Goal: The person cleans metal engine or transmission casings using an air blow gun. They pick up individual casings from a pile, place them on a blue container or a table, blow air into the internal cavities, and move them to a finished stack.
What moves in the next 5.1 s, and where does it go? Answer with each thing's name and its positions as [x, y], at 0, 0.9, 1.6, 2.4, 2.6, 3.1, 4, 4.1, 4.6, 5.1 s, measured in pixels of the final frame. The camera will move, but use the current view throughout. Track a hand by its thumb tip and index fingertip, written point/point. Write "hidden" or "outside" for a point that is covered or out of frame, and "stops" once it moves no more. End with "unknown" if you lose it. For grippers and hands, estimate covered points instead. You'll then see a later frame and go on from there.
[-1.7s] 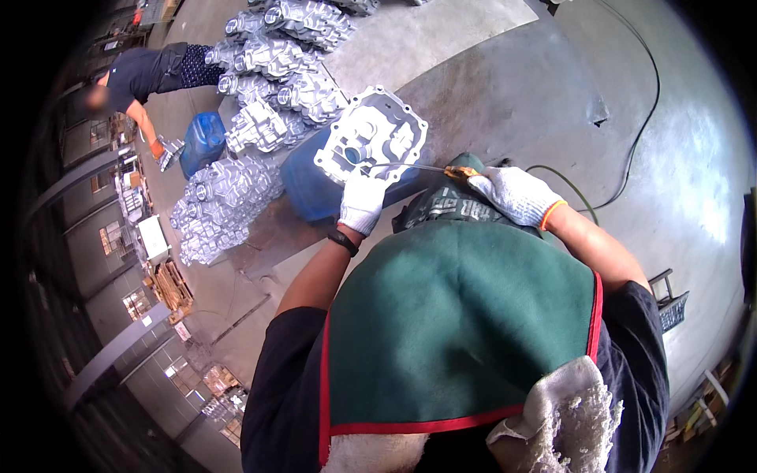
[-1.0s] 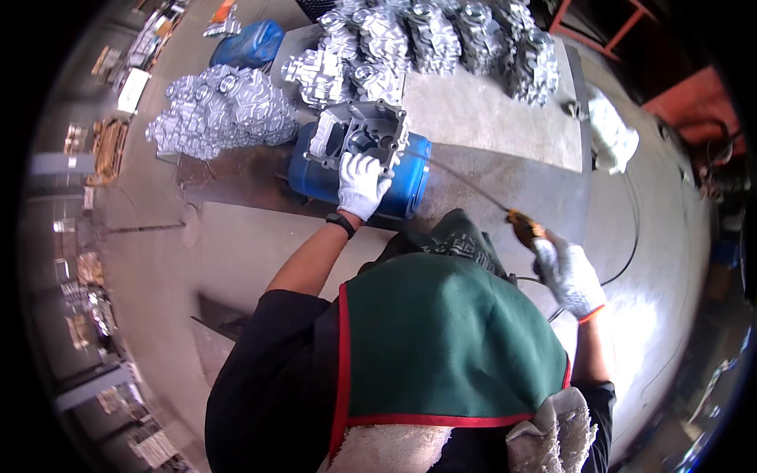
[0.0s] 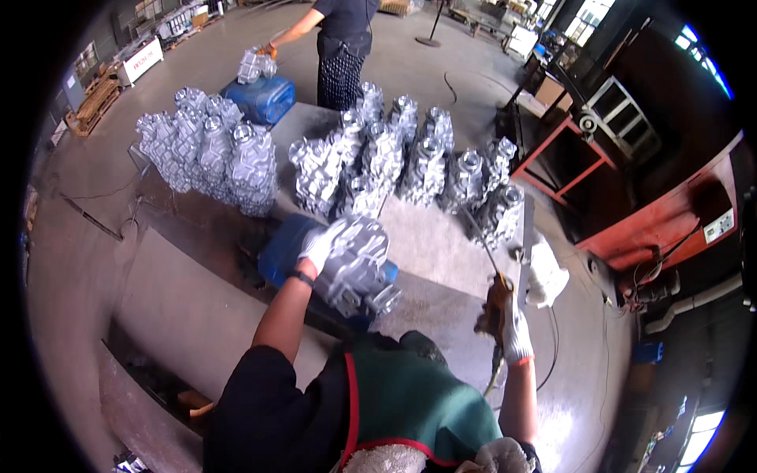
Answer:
orange air blow gun: [497, 305] [483, 343] [384, 363] [308, 438] [314, 446] [322, 456] [438, 424] [451, 420] [457, 424] outside
silver metal casing: [355, 266] [317, 285] outside outside outside outside hidden hidden hidden hidden
left hand: [332, 222]/[342, 227] [309, 283]/[296, 278] outside outside outside outside [248, 384]/[243, 376] [271, 355]/[267, 345] [428, 240]/[430, 233] [486, 213]/[486, 208]
right hand: [509, 288]/[484, 292] [492, 329]/[478, 342] [390, 368]/[383, 358] [287, 437]/[302, 439] [288, 442]/[302, 445] [310, 450]/[322, 455] [450, 420]/[430, 424] [462, 418]/[443, 419] [466, 429]/[457, 418] outside

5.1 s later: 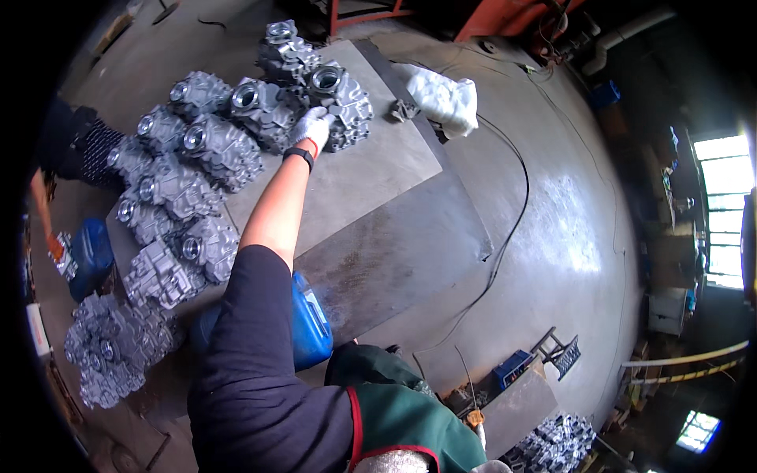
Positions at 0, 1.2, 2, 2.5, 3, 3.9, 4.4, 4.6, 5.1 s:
orange air blow gun: [474, 420] [480, 408] [446, 340] [442, 340] [424, 325] [418, 329] [419, 338] [431, 340] [430, 352]
silver metal casing: [337, 104] [309, 201] [281, 335] stops
silver metal casing: [343, 128] [311, 224] [300, 238] stops
left hand: [330, 117]/[325, 111] [291, 191]/[286, 191] [226, 337]/[207, 322] [276, 344]/[254, 339] [270, 337]/[246, 337] stops
right hand: [480, 420]/[469, 414] [488, 410]/[473, 404] [462, 346]/[460, 345] [452, 337]/[445, 350] [429, 313]/[423, 332] [421, 318]/[415, 336] [426, 329]/[417, 346] [436, 330]/[430, 349] [434, 341]/[432, 360]

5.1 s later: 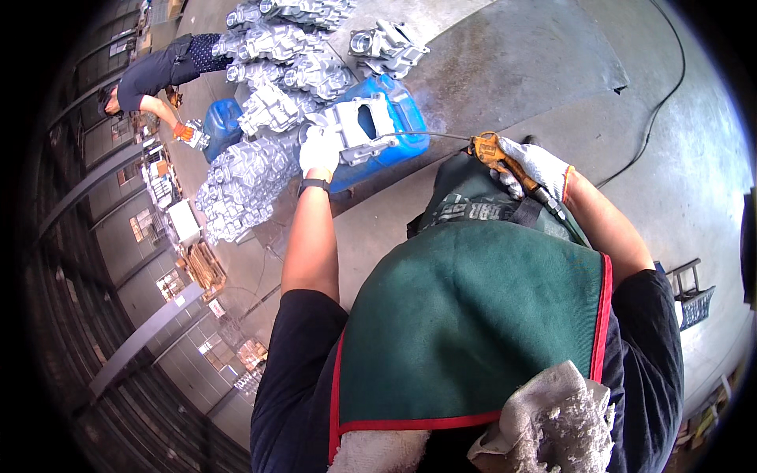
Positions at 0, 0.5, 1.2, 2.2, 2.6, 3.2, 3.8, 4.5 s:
orange air blow gun: [492, 153] [492, 152] [476, 121] [485, 128] [473, 137] [464, 146] [459, 148] [434, 142]
silver metal casing: [354, 129] [355, 129] [353, 129] [345, 136] [346, 140] [341, 141] [341, 141] [332, 149]
left hand: [332, 127]/[319, 132] [332, 127]/[319, 132] [332, 127]/[317, 131] [341, 149]/[327, 140] [340, 164]/[323, 150] [340, 163]/[323, 150] [340, 163]/[322, 150] [279, 158]/[281, 152]
right hand: [499, 138]/[494, 165] [496, 138]/[492, 163] [479, 114]/[491, 151] [495, 117]/[489, 151] [478, 121]/[483, 155] [470, 132]/[477, 165] [464, 135]/[470, 168] [447, 141]/[466, 170]

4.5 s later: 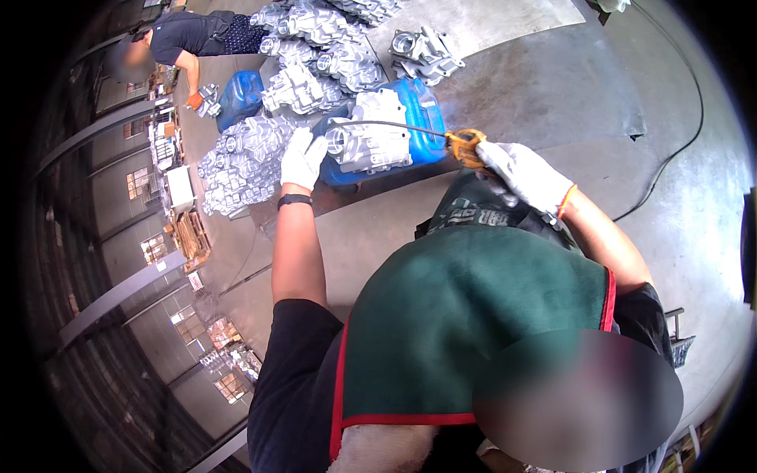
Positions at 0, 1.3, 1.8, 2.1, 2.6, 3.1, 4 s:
orange air blow gun: [468, 148] [484, 174] [491, 158] [494, 163] [502, 149] [478, 153] [478, 153]
left hand: [302, 134]/[304, 129] [353, 143]/[348, 141] stops
right hand: [482, 149]/[491, 180] [491, 162]/[491, 192] [499, 148]/[498, 181] [501, 153]/[504, 184] [512, 138]/[497, 160] [487, 139]/[470, 160] [485, 142]/[472, 165]

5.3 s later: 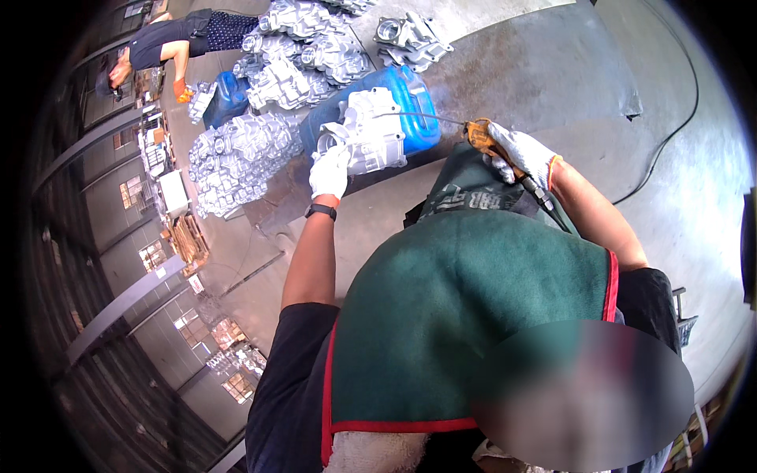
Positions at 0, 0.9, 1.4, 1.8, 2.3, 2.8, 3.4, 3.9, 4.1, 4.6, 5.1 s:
orange air blow gun: [483, 138] [482, 137] [471, 138] [495, 156] [501, 97] [505, 57] [473, 50] [494, 54] [493, 67] [486, 73] [487, 73]
silver metal casing: [364, 132] [365, 132] [365, 130] [362, 132] [372, 129] [338, 123] [370, 123] [355, 123] stops
left hand: [347, 153]/[342, 147] [347, 152]/[343, 147] [346, 150]/[340, 146] [318, 144]/[302, 138] [347, 138]/[347, 132] [387, 105]/[368, 105] [333, 121]/[343, 131] [313, 130]/[338, 143] [311, 138]/[336, 151] stops
right hand: [489, 124]/[490, 155] [488, 124]/[488, 155] [478, 127]/[478, 156] [503, 140]/[515, 181] [510, 81]/[493, 103] [499, 38]/[500, 68] [466, 37]/[479, 56] [484, 28]/[494, 63] [486, 36]/[489, 75] [479, 43]/[484, 81] [479, 48]/[482, 80]

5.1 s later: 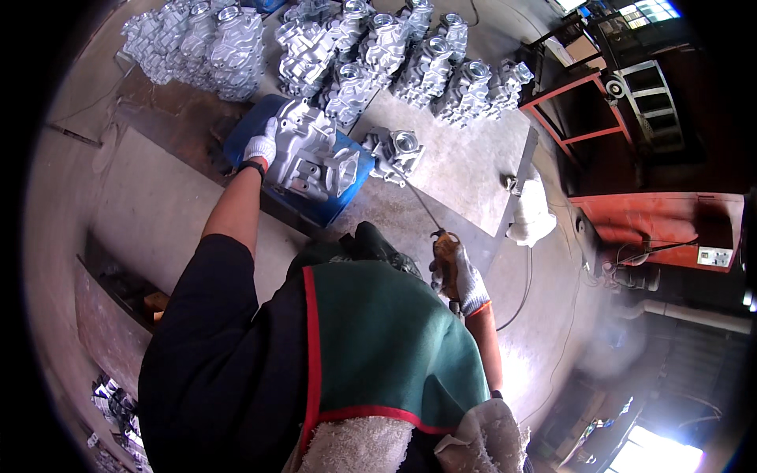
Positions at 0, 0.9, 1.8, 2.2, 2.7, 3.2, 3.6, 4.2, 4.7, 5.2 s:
orange air blow gun: [446, 253] [432, 261] [441, 278] [442, 271] [444, 272] [453, 273] [448, 276] [431, 259] [419, 255] [418, 268]
silver metal casing: [309, 149] [307, 152] [308, 152] [308, 152] [309, 151] [309, 151] [308, 151] [292, 150] stops
right hand: [462, 243]/[435, 250] [446, 250]/[422, 261] [458, 267]/[432, 276] [459, 261]/[432, 270] [463, 262]/[434, 271] [471, 264]/[442, 271] [462, 271]/[442, 290] [447, 254]/[417, 272] [430, 253]/[408, 261] [434, 264]/[410, 279]

